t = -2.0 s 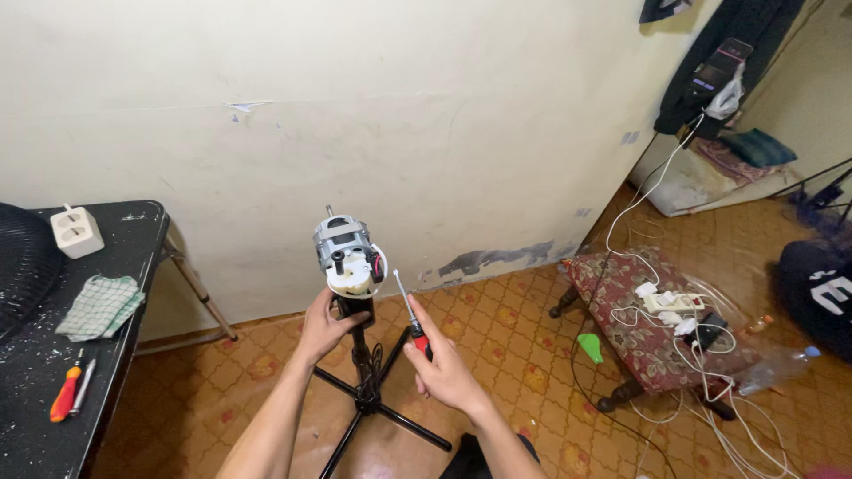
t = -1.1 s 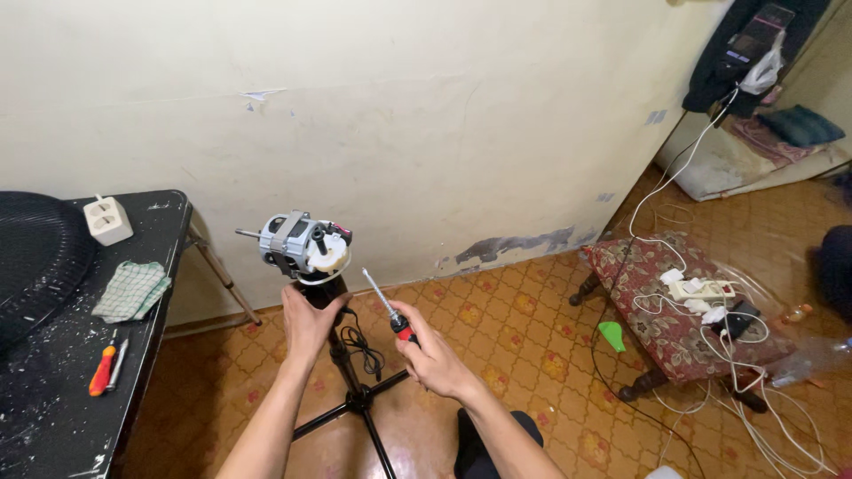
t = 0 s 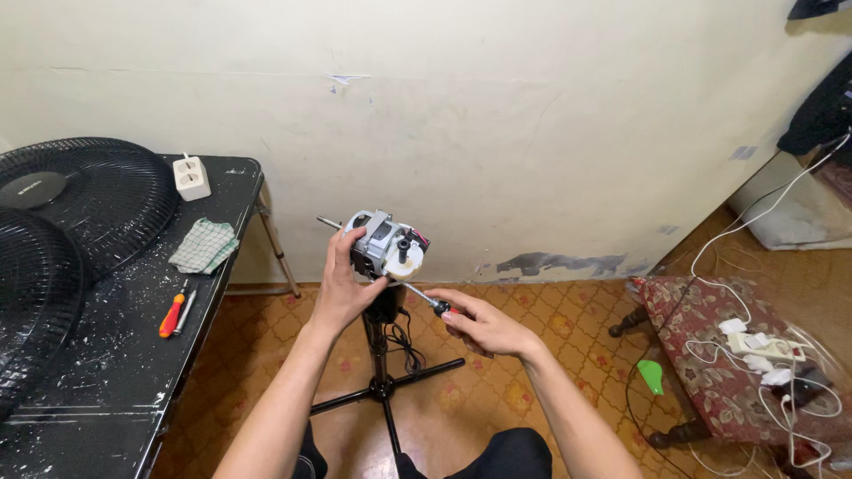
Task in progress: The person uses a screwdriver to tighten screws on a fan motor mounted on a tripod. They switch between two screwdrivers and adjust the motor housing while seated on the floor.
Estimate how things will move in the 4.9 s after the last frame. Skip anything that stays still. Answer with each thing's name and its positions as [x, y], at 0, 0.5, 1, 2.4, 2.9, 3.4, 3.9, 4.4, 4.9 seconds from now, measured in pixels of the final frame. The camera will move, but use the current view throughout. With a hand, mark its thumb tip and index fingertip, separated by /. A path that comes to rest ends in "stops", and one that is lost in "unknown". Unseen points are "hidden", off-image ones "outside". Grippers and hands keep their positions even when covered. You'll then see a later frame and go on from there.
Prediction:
red and black screwdriver: [438, 306] [438, 306] [437, 306] [437, 306] [436, 306] [439, 293] [423, 294] [438, 308] [436, 310]
right hand: [446, 317]/[426, 294] [444, 315]/[425, 295] [443, 317]/[425, 294] [444, 317]/[425, 294] [441, 317]/[421, 291] [454, 309]/[415, 281] [433, 321]/[420, 286] [435, 319]/[416, 288] [436, 320]/[417, 293]

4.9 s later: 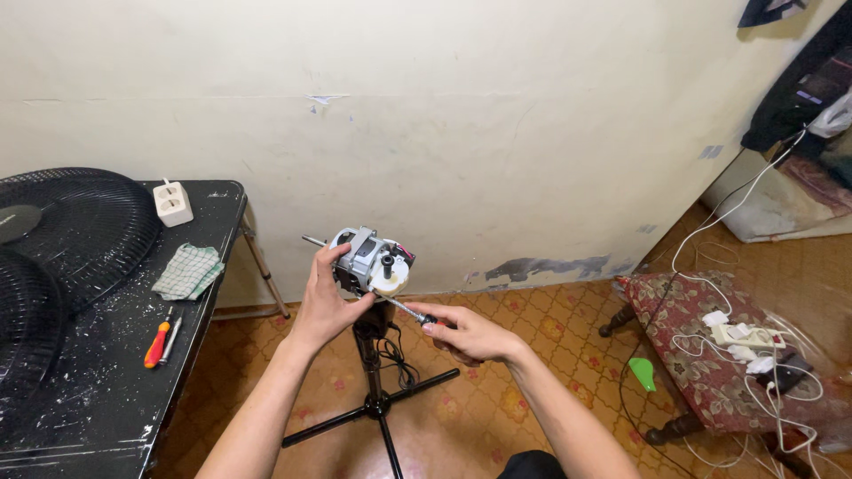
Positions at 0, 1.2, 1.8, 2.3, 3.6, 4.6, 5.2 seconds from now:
red and black screwdriver: [425, 319] [431, 314] [454, 321] [440, 286] [457, 212] [439, 181] [419, 190]
left hand: [372, 292]/[343, 244] [373, 293]/[349, 240] [373, 291]/[342, 238] [409, 288]/[401, 225] [410, 242]/[404, 253] [382, 243]/[384, 245] [378, 247]/[383, 250]
right hand: [425, 329]/[405, 304] [444, 328]/[404, 298] [449, 332]/[443, 290] [444, 303]/[448, 283] [447, 209]/[500, 186] [426, 190]/[482, 141] [407, 203]/[455, 141]

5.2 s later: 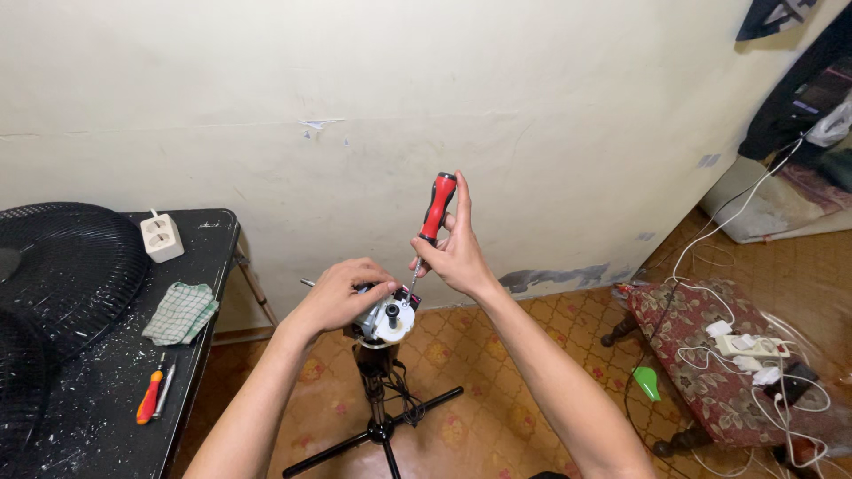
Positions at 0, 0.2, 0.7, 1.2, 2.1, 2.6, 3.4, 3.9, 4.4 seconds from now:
red and black screwdriver: [431, 226] [431, 225] [419, 231] [412, 232] [426, 229] [408, 237] [418, 242] stops
left hand: [390, 287]/[394, 288] [390, 287]/[393, 286] [392, 286]/[396, 284] [393, 288]/[395, 278] [391, 285]/[399, 280] [399, 295]/[400, 273] [409, 281]/[409, 276] stops
right hand: [419, 241]/[467, 173] [419, 241]/[467, 173] [409, 254]/[443, 174] [403, 255]/[434, 183] [412, 248]/[461, 179] [397, 259]/[434, 192] [401, 210]/[431, 193] [413, 203]/[419, 185] [403, 220]/[401, 194]

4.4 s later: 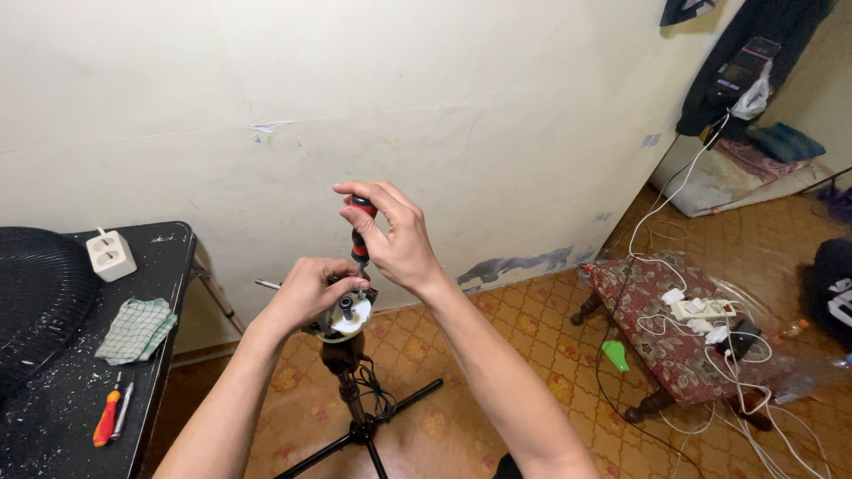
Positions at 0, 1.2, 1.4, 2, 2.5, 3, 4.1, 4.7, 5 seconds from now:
red and black screwdriver: [361, 239] [366, 226] [389, 218] [450, 274] [449, 292] [436, 291] [391, 353] [360, 386] [360, 385]
fan motor on black stand: [341, 313] [339, 306] [337, 308] [330, 305] [321, 296] [309, 271] [290, 297] [296, 306] [296, 306]
left hand: [362, 282]/[360, 277] [340, 274]/[334, 259] [293, 322]/[273, 289] [370, 324]/[280, 314] [352, 324]/[305, 298] [328, 316]/[307, 274] [305, 341]/[267, 327] [333, 339]/[350, 337] [334, 340]/[346, 337]
right hand: [344, 213]/[340, 188] [357, 241]/[356, 207] [378, 232]/[383, 197] [458, 263]/[454, 268] [457, 279]/[451, 284] [458, 282]/[442, 281] [385, 362]/[389, 349] [361, 402]/[359, 389] [366, 448]/[359, 377]

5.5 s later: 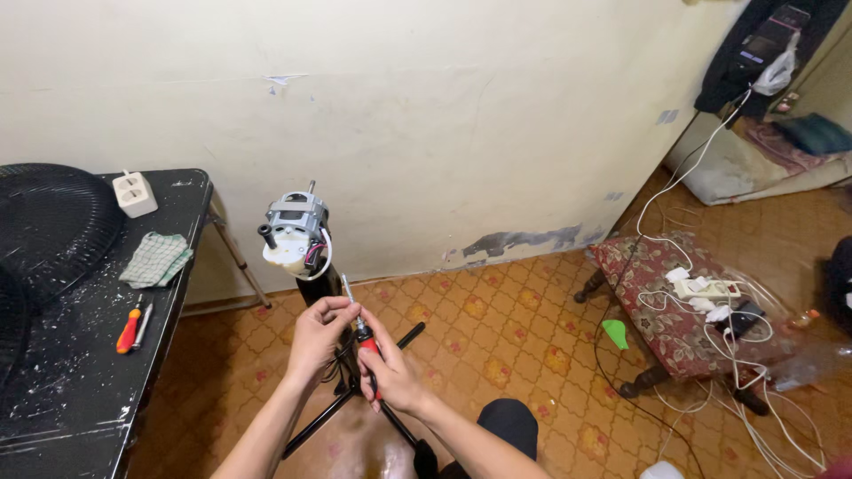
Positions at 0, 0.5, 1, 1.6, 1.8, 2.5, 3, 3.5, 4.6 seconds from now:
red and black screwdriver: [363, 335] [342, 322] [330, 295] [326, 290] [327, 288] [331, 263] hidden hidden [336, 250]
fan motor on black stand: [297, 239] [299, 235] [301, 233] [294, 231] [300, 229] [309, 222] [311, 215] stops
left hand: [352, 309]/[353, 305] [310, 306]/[317, 273] [305, 299]/[315, 272] [303, 298]/[307, 272] [278, 267]/[247, 244] [305, 197]/[300, 175] [305, 194]/[303, 177] [304, 197]/[305, 177] [326, 216]/[313, 185]
right hand: [362, 354]/[363, 310] [343, 329]/[340, 293] [331, 292]/[335, 267] [327, 286]/[328, 261] [324, 285]/[330, 259] [322, 269]/[330, 245] [336, 273]/[341, 238] [330, 289]/[343, 252] [330, 262]/[338, 233]

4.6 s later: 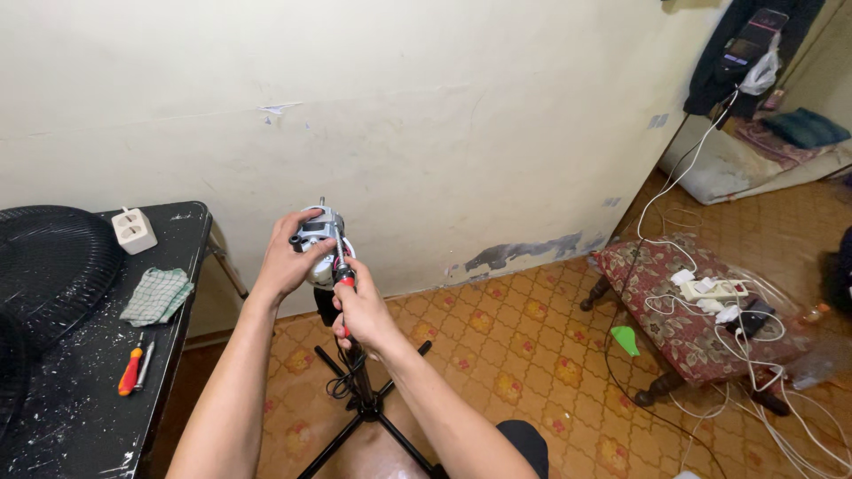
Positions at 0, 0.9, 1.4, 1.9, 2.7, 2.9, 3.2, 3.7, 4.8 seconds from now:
red and black screwdriver: [343, 277] [339, 257] [337, 270] [310, 269] [240, 299] [248, 300] [266, 308] [297, 286] [305, 259]
fan motor on black stand: [321, 247] [318, 251] [302, 252] [302, 252] [301, 263] [301, 259] [324, 242] [329, 231] [328, 235]
left hand: [331, 244]/[317, 213] [328, 245]/[316, 216] [307, 245]/[260, 247] [303, 282]/[315, 276] [227, 304]/[245, 290] [236, 302]/[242, 278] [261, 306]/[261, 285] [302, 297]/[298, 269] [306, 268]/[300, 247]
right hand: [338, 289]/[344, 260] [345, 282]/[349, 239] [338, 291]/[350, 247] [303, 304]/[324, 252] [292, 290]/[302, 251] [276, 292]/[288, 233] [303, 267]/[316, 213] [317, 263]/[322, 204] [318, 264]/[319, 207]

